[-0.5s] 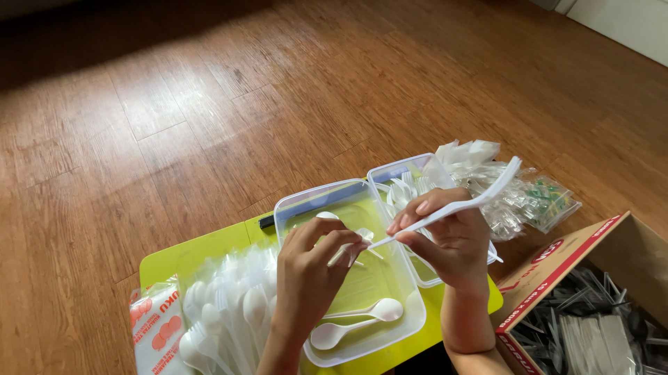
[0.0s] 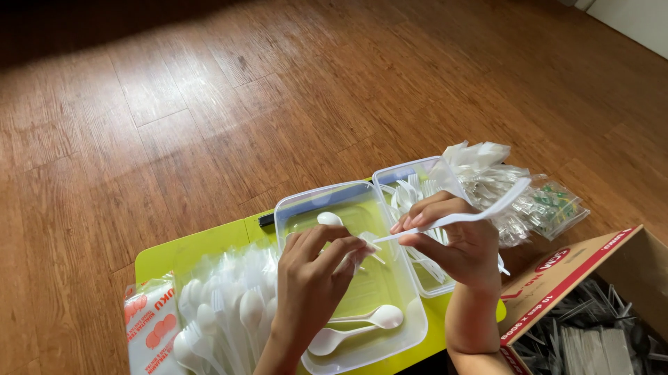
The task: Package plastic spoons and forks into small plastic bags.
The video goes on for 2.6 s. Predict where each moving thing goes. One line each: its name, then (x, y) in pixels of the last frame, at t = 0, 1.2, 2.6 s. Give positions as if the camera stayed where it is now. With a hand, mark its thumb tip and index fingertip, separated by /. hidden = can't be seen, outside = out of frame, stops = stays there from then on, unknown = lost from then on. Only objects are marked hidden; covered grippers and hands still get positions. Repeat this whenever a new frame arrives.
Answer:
white plastic fork: (456, 218) (379, 254) (345, 224)
small clear plastic bag: (363, 246) (360, 237) (339, 225)
left hand: (367, 247)/(360, 246) (364, 249)/(361, 247) (338, 222)/(337, 207)
right hand: (401, 239)/(420, 227) (397, 262)/(376, 233) (344, 240)/(337, 211)

